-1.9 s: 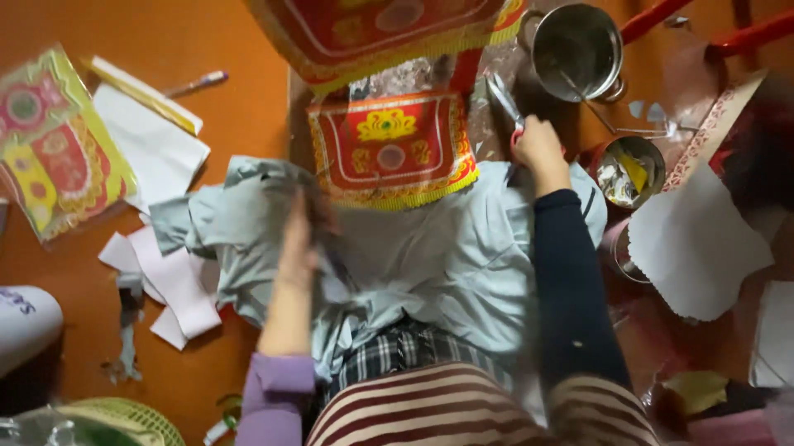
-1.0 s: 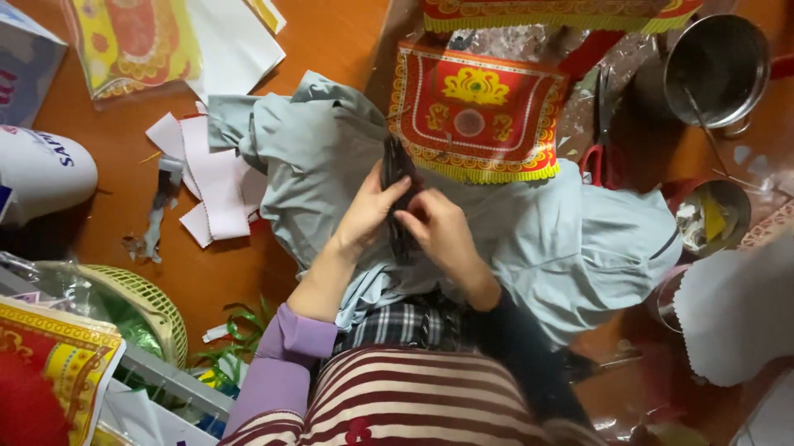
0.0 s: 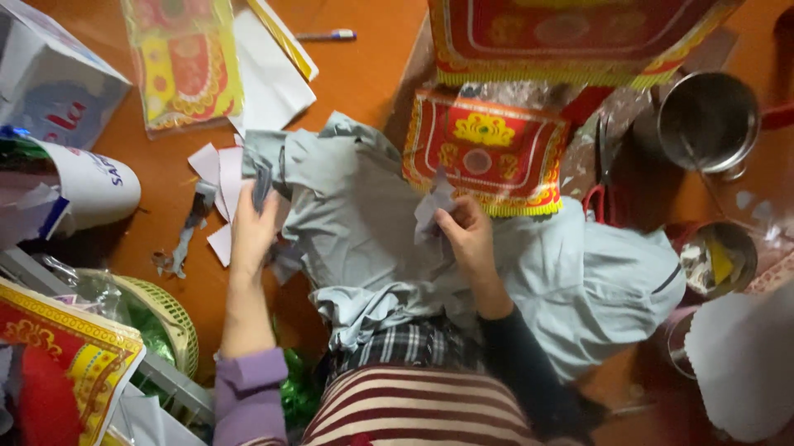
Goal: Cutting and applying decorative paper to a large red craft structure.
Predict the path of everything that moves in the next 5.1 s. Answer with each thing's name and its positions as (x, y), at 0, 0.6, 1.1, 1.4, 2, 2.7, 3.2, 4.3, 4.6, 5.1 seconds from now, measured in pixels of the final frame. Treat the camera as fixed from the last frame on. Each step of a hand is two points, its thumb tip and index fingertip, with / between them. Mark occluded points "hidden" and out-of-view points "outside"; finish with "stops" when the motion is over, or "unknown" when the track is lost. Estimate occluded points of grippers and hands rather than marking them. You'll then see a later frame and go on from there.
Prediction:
stack of gray paper cutouts: (268, 217) hidden hidden hidden hidden hidden hidden (262, 280) stops
single gray paper cutout: (433, 207) (475, 162) (540, 144) (553, 105) (541, 80) (554, 60) (576, 54) stops
left hand: (276, 195)/(264, 181) (457, 151)/(464, 107) (542, 94)/(553, 83) (583, 40)/(586, 29) (607, 6)/outside (596, 9)/outside (491, 109)/(495, 87) (435, 80)/(439, 79) (426, 78)/(423, 72) outside
right hand: (438, 212)/(443, 211) (476, 198)/(485, 188) (523, 169)/(552, 124) (535, 151)/(551, 122) (539, 122)/(548, 115) (554, 111)/(552, 110) (568, 104)/(548, 78) (671, 108)/(703, 89) (675, 98)/(708, 77) (651, 107)/(684, 83)

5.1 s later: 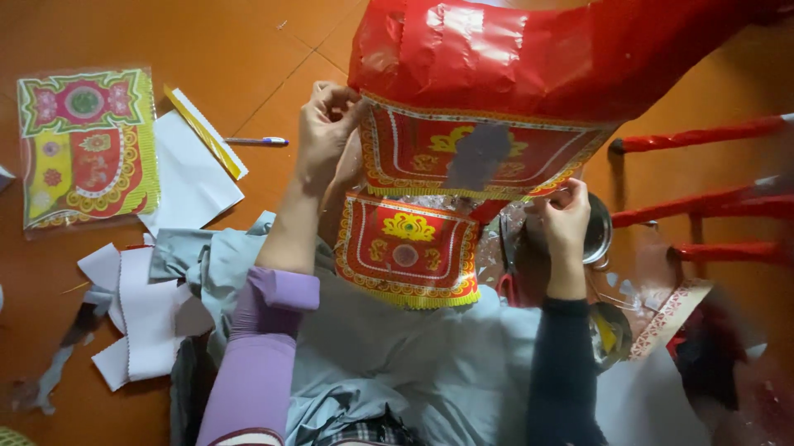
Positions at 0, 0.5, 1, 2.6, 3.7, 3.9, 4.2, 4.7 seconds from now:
red-handled scissors: (506, 273) (506, 273) (506, 273) (506, 273) (525, 240) (521, 234) (526, 239) (533, 237)
left hand: (365, 102)/(359, 104) (373, 98)/(368, 94) (358, 107)/(358, 100) (275, 176)/(269, 158) (125, 328)/(120, 324) (188, 301)/(178, 285) (221, 259)/(223, 245) (184, 307)/(183, 291)
right hand: (538, 196)/(556, 179) (548, 188)/(565, 181) (579, 218)/(588, 212) (593, 426)/(601, 432) (519, 270)/(535, 250) (507, 264)/(525, 241) stops

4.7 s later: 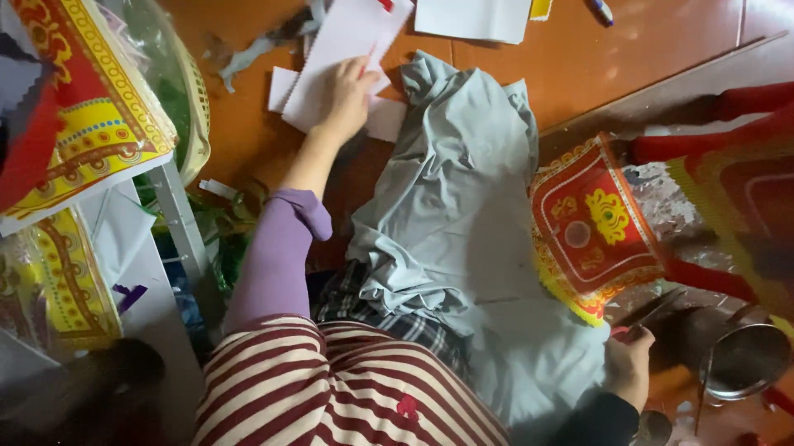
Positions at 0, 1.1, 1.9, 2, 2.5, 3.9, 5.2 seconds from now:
red-handled scissors: (638, 325) (633, 312) (644, 333) (644, 344) (544, 285) (485, 287) (481, 292)
folded white paper sheet: (471, 17) hidden outside outside (482, 185) (517, 119) (499, 141)
left hand: (364, 92)/(377, 79) (394, 124)/(396, 118) outside outside (401, 226)/(427, 195) (455, 162)/(461, 95) (434, 159)/(446, 87)
right hand: (601, 327)/(636, 323) (608, 316)/(637, 315) (608, 336)/(633, 331) (615, 346)/(628, 345) (521, 290)/(520, 283) (448, 293)/(453, 262) (445, 290)/(459, 277)

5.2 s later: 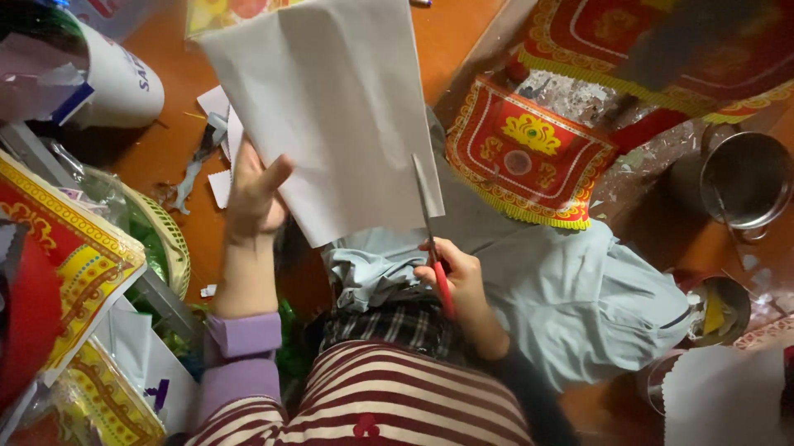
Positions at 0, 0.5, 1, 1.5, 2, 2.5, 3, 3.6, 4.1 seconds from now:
red-handled scissors: (433, 248) (434, 241) (433, 234) (443, 227) (443, 221) (408, 180) (396, 177) (401, 183) (446, 226)
folded white paper sheet: (333, 118) (356, 149) (367, 183) (383, 207) (379, 203) (348, 184) (247, 45) (278, 6) (278, 6)
narrow white paper strip: hidden hidden hidden hidden hidden hidden (378, 132) (392, 123) (407, 155)
left hand: (305, 162)/(285, 104) (335, 173)/(320, 135) (346, 199)/(341, 174) (352, 212)/(355, 197) (357, 213)/(357, 198) (334, 191)/(333, 174) (217, 52)/(189, 24) (390, 108)/(386, 106) (412, 133)/(419, 115)
right hand: (417, 266)/(424, 249) (418, 256)/(416, 254) (418, 252)/(417, 243) (427, 246)/(428, 237) (425, 231)/(425, 231) (394, 182)/(394, 189) (386, 188)/(382, 185) (390, 195)/(386, 186) (438, 255)/(427, 228)

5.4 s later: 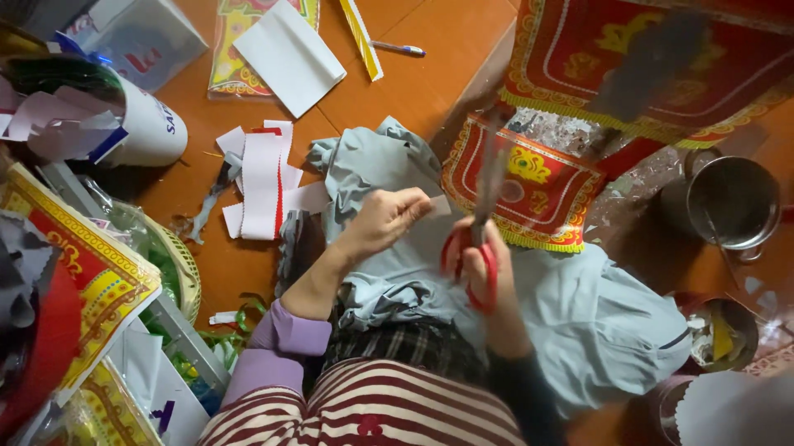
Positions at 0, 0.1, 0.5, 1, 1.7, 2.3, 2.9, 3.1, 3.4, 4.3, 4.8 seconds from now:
red-handled scissors: (479, 229) (498, 218) (543, 203) (424, 248) (425, 249) (428, 247) (432, 243) (432, 244) (442, 243) (454, 237) (461, 224)
narrow white paper strip: (434, 207) (449, 219) (446, 138) (381, 135) (381, 141) (387, 137) (407, 174) (407, 179) (419, 177) (456, 184) (438, 128)
left hand: (432, 207)/(430, 211) (440, 221)/(440, 219) (414, 200)/(424, 205) (376, 115)/(399, 116) (362, 113)/(388, 120) (373, 113)/(396, 123) (389, 130)/(411, 139) (390, 133)/(413, 144) (410, 133)/(410, 137) (453, 188)/(453, 182) (420, 172)/(428, 187)
right hand: (474, 248)/(455, 228) (461, 236)/(470, 213) (519, 217)/(512, 200) (411, 271)/(413, 243) (407, 263)/(421, 251) (409, 261)/(421, 246) (413, 257)/(423, 242) (415, 253)/(423, 245) (424, 253)/(428, 242) (436, 236)/(440, 231) (456, 238)/(442, 225)

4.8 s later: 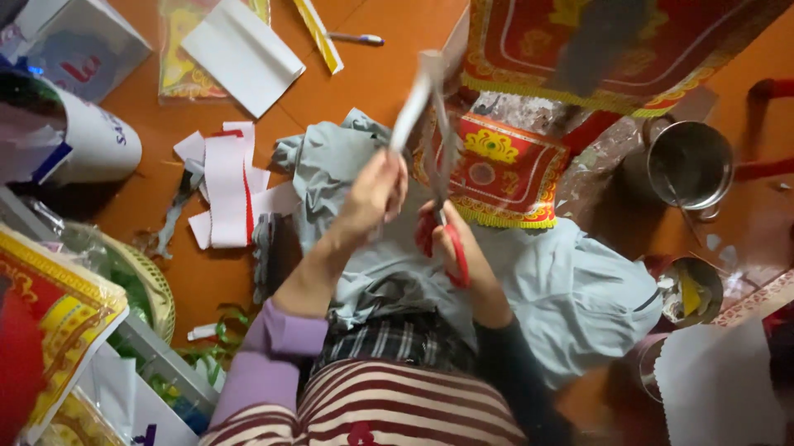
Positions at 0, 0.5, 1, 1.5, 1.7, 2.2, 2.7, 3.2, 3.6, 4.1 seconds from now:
red-handled scissors: (440, 213) (412, 239) (412, 240) (412, 239) (413, 239) (412, 239) (417, 239) (422, 236) (421, 239) (430, 244)
narrow white paper strip: (409, 118) (381, 125) (381, 127) (380, 128) (382, 135) (382, 134) (382, 123) (393, 138) (399, 157) (405, 157)
left hand: (394, 165)/(404, 179) (365, 108)/(393, 119) (371, 113)/(394, 127) (367, 111)/(392, 129) (365, 112)/(392, 129) (359, 112)/(388, 130) (364, 108)/(389, 126) (374, 106)/(394, 123) (375, 114)/(402, 130) (394, 121)/(391, 123)
right hand: (437, 228)/(423, 216) (396, 256)/(402, 237) (394, 255)/(405, 237) (394, 255)/(403, 235) (393, 253)/(404, 236) (394, 254)/(406, 237) (396, 252)/(413, 237) (400, 244)/(413, 232) (403, 242)/(413, 232) (409, 243)/(420, 236)

